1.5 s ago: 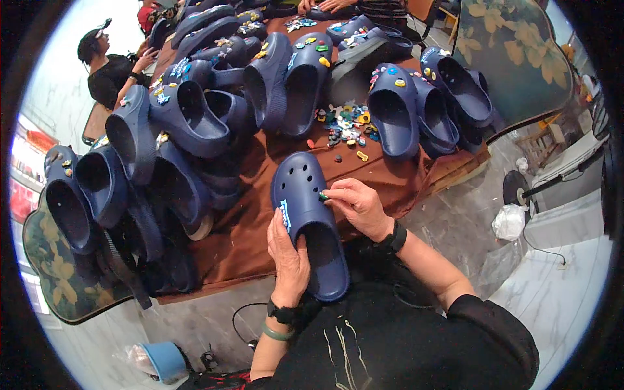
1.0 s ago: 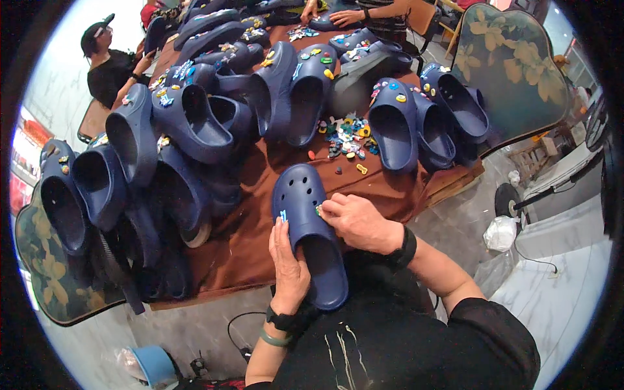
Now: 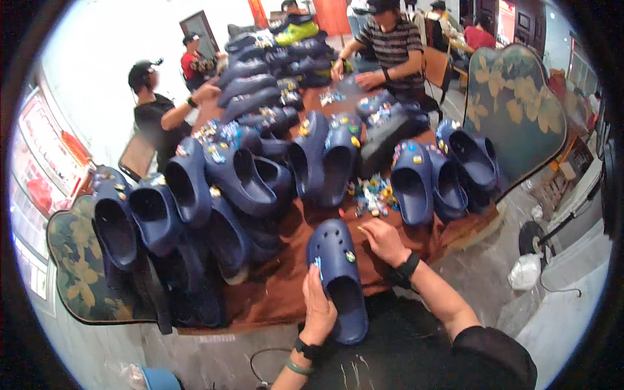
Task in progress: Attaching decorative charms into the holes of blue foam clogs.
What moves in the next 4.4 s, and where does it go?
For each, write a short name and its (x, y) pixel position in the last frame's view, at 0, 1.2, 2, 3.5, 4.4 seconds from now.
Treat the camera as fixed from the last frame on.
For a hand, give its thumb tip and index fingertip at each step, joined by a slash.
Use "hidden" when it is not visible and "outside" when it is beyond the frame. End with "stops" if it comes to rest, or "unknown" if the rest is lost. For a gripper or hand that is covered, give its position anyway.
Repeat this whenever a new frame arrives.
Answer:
navy clog with blue lettering charm: (336, 280) (345, 272) (345, 272) (349, 275) (343, 286)
green and white charm: (350, 256) (358, 243) (358, 243) (361, 245) (362, 258)
oblong yellow charm: (362, 229) (374, 227) (374, 227) (323, 237) (325, 241)
right hand: (365, 231)/(364, 227) (377, 229)/(376, 226) (377, 229)/(377, 226) (332, 235)/(328, 230) (337, 241)/(332, 242)

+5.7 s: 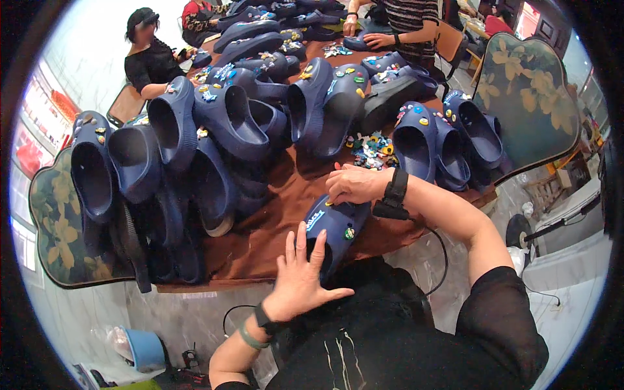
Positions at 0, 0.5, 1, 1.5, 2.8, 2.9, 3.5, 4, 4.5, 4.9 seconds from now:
navy clog with blue lettering charm: (330, 237) (322, 240) (321, 233) (312, 223) (317, 227) (316, 227) (316, 224) stops
green and white charm: (349, 233) (347, 238) (343, 232) (325, 221) (336, 224) (335, 224) stops
oblong yellow charm: (330, 202) (330, 207) (328, 200) (311, 193) stops
small round red charm: (360, 184) (360, 184) (360, 184) (354, 180) hidden hidden (336, 199) (334, 202) stops
left hand: (336, 285)/(318, 228) (328, 277)/(318, 233) (330, 273)/(314, 234) (323, 265)/(294, 224) (331, 269)/(307, 228) (330, 268)/(307, 227) (328, 266)/(305, 226) stops
right hand: (337, 207)/(335, 206) (344, 214)/(336, 212) (377, 190)/(377, 188) (353, 184)/(351, 178) (333, 202)/(339, 176) (331, 204)/(336, 180) (340, 205)/(339, 200) (348, 214)/(337, 207) (334, 204)/(336, 198) (331, 207)/(327, 178)

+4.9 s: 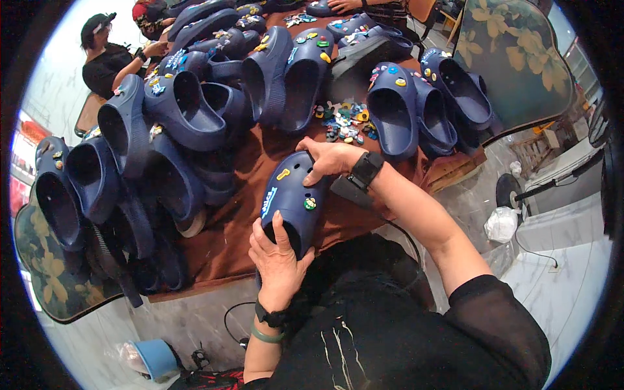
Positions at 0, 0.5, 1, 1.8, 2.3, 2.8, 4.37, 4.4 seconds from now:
small round red charm: hidden hidden (327, 143) (312, 167) stops
right hand: (306, 186)/(299, 155) (332, 148)/(332, 137) (328, 145)/(325, 135) (310, 165)/(313, 161) (304, 168)/(310, 159) (314, 172)/(313, 166) (313, 169)/(307, 161) (312, 169)/(306, 161)

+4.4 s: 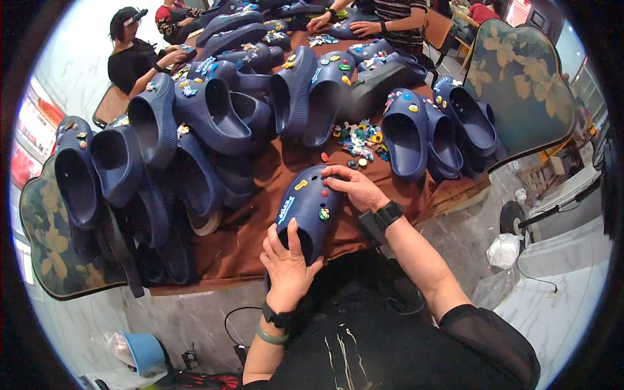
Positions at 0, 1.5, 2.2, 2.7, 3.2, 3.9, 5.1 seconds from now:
navy clog with blue lettering charm: (306, 214) (307, 216) (306, 217) (310, 215) (305, 222) (304, 215) (250, 83)
small dark and white charm: hidden hidden (350, 173) (321, 174) (316, 184) (315, 179) hidden
left hand: (317, 262)/(288, 219) (315, 262)/(290, 219) (317, 262)/(291, 219) (321, 260)/(297, 217) (317, 268)/(290, 224) (316, 263)/(291, 218) (237, 98)/(226, 78)
right hand: (328, 182)/(323, 175) (351, 169)/(351, 159) (350, 174)/(350, 166) (325, 179)/(326, 175) (317, 186)/(321, 182) (314, 181)/(311, 171) (329, 178)/(326, 177)

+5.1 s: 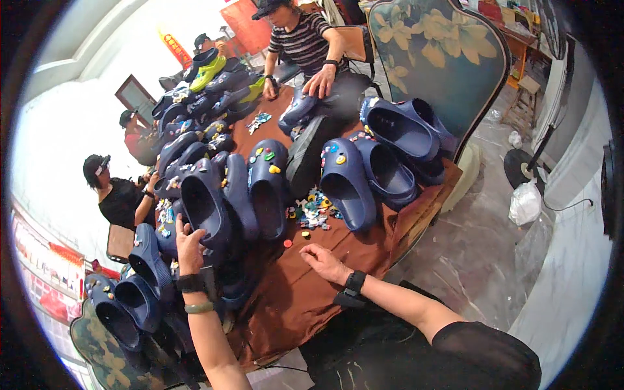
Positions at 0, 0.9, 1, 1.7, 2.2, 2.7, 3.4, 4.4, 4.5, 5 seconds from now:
navy clog with pink, blue and yellow charms: (347, 183) (344, 178) (337, 180) (275, 299) (279, 304) (305, 295) (298, 298) (308, 296) stops
yellow and red oval charm: hidden hidden hidden hidden (265, 288) (291, 279) (283, 283) hidden hidden hidden
left hand: (197, 227)/(185, 212) (363, 224)/(350, 217) (354, 221)/(342, 213) (279, 367)/(269, 356) (302, 341)/(273, 319) (326, 326)/(302, 302) (327, 324)/(308, 305) (337, 319)/(319, 302) stops
right hand: (302, 254)/(301, 252) (299, 273)/(293, 267) (298, 274)/(293, 268) (314, 271)/(307, 267) (343, 264)/(330, 255) (345, 211)/(346, 197) (290, 283)/(282, 278) (290, 282)/(296, 278) stops

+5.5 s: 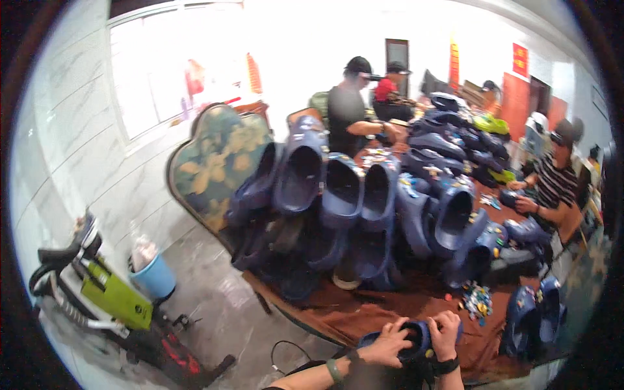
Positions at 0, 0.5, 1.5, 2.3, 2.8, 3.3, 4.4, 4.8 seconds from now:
navy clog with pink, blue and yellow charms: (414, 341) (415, 338) (413, 337) (414, 330) (411, 332) (406, 331) (408, 351) (406, 350)
left hand: (397, 367)/(412, 345) (396, 367)/(411, 345) (397, 363)/(411, 342) (393, 362)/(401, 340) (394, 362)/(399, 342) (396, 361)/(400, 342) (390, 348)/(418, 330) (402, 333)/(429, 320)
right hand: (429, 320)/(433, 323) (443, 319)/(442, 326) (441, 314)/(442, 314) (466, 299)/(461, 301) (430, 309)/(439, 299) (434, 304)/(444, 297) (426, 308)/(429, 303) (427, 308)/(431, 305)

